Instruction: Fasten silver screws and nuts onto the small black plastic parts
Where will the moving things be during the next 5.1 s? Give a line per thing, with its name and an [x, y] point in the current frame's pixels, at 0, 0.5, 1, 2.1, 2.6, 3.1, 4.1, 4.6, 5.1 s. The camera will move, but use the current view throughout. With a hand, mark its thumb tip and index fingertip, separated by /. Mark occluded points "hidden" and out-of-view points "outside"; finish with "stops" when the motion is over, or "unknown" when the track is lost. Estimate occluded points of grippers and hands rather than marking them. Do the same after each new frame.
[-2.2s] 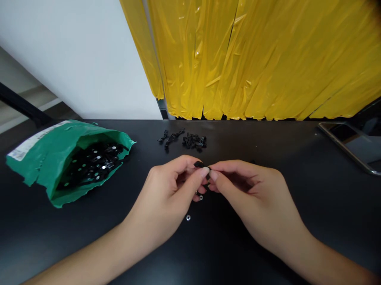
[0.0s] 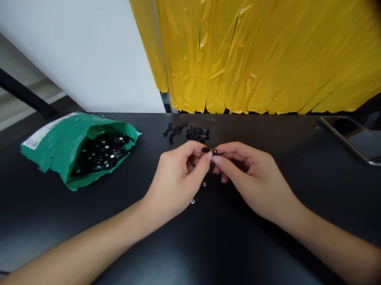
small black plastic clip body: [206, 150] [212, 154] [210, 154] [216, 158] [208, 156] [211, 157] [209, 153] [199, 150] [205, 157]
black plastic loop piece: [215, 152] [217, 153] [220, 155] [221, 157] [217, 155] [217, 156] [218, 156] [210, 152] [220, 158]
left hand: [213, 156]/[210, 162] [221, 158]/[219, 164] [222, 157]/[223, 167] [216, 157]/[218, 163] [211, 153]/[216, 160] [215, 154]/[219, 160] [213, 148]/[214, 156] [213, 153]/[206, 150] [219, 159]/[214, 161]
right hand: [211, 162]/[210, 158] [217, 161]/[213, 167] [222, 164]/[218, 170] [226, 159]/[220, 160] [224, 158]/[220, 158] [220, 158]/[217, 158] [231, 149]/[227, 144] [225, 170]/[217, 166] [225, 169]/[218, 174]

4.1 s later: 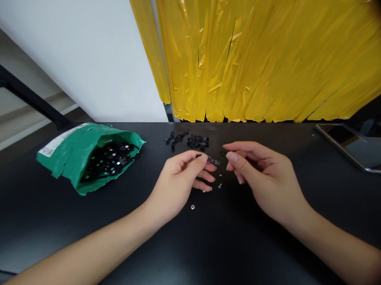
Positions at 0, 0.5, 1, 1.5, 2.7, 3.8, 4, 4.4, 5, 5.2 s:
small black plastic clip body: [208, 159] [198, 156] [204, 163] [209, 172] [214, 166] [216, 163] [212, 165] [213, 163] [214, 165] [214, 166]
black plastic loop piece: [216, 162] [208, 158] [218, 164] [216, 169] [220, 166] [219, 162] hidden hidden hidden hidden
left hand: [211, 155]/[212, 162] [211, 159]/[205, 156] [217, 165]/[213, 167] [205, 172]/[210, 182] [222, 180]/[204, 162] [211, 169]/[215, 169] [216, 163]/[212, 166] [217, 165]/[216, 169] [220, 170]/[220, 174] [218, 169]/[219, 175]
right hand: [227, 155]/[224, 151] [224, 175]/[217, 171] [224, 174]/[217, 180] [224, 170]/[218, 173] [223, 163]/[221, 163] [220, 164]/[216, 164] [218, 168]/[214, 168] [215, 170]/[215, 168] [212, 176]/[214, 170] [214, 175]/[215, 176]

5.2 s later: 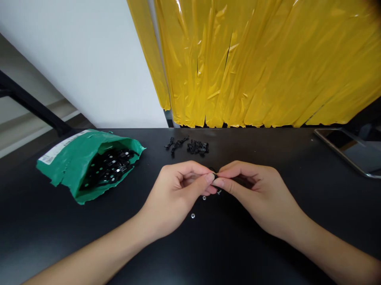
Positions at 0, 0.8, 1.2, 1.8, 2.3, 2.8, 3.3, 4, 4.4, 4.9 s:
small black plastic clip body: [214, 174] [211, 173] [210, 177] [211, 194] hidden hidden hidden [223, 197] [220, 186] [216, 186]
black plastic loop piece: hidden [215, 171] [214, 171] [233, 173] hidden hidden hidden [225, 193] [224, 183] [219, 186]
left hand: [218, 177]/[219, 183] [215, 178]/[211, 175] [200, 179]/[207, 179] [198, 200]/[211, 208] [195, 204]/[217, 216] [206, 209]/[215, 224] [207, 211]/[218, 232] unknown
right hand: [214, 183]/[216, 184] [222, 175]/[214, 172] [220, 175]/[221, 174] [232, 171]/[227, 172] [219, 188]/[216, 178] [219, 196]/[215, 187] [218, 195]/[224, 196] [221, 192]/[223, 185] [229, 179]/[220, 182] [223, 183]/[214, 187]

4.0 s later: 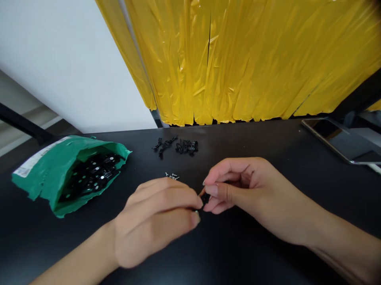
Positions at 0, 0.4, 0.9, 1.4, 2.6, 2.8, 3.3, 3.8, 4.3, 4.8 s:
small black plastic clip body: [203, 201] [204, 188] [201, 188] [195, 187] [194, 175] [183, 165] [181, 162] [183, 166] [194, 179] [195, 180]
black plastic loop piece: [206, 196] [208, 184] [203, 188] hidden [201, 174] [197, 168] [193, 165] hidden hidden hidden
small silver screw: [207, 193] [207, 193] [207, 193] [207, 193] [207, 193] [207, 193] [204, 186] [201, 178] [200, 180] [198, 184]
small silver nut: hidden hidden hidden hidden hidden hidden hidden [184, 166] [196, 181] [197, 182]
right hand: [201, 196]/[205, 188] [213, 180]/[203, 183] [208, 184]/[198, 190] [203, 190]/[196, 188] [208, 179]/[204, 176] [214, 169]/[220, 168] [211, 192]/[211, 199] [204, 183]/[201, 186] [202, 181]/[204, 190] [203, 183]/[198, 189]

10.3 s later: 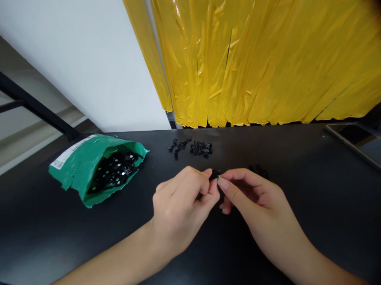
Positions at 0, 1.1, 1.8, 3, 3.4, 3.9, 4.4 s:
small black plastic clip body: [215, 174] [216, 176] [216, 176] [215, 176] [216, 176] [221, 182] [223, 188]
left hand: [212, 180]/[202, 201] [211, 180]/[203, 202] [212, 181]/[204, 202] [210, 179]/[201, 200] [210, 180]/[201, 201] [213, 188]/[209, 204] [212, 197]/[210, 215]
right hand: [217, 178]/[215, 184] [222, 178]/[217, 187] [220, 177]/[216, 183] [216, 180]/[217, 183] [219, 177]/[215, 189] [230, 168]/[227, 168] [227, 183]/[222, 193]

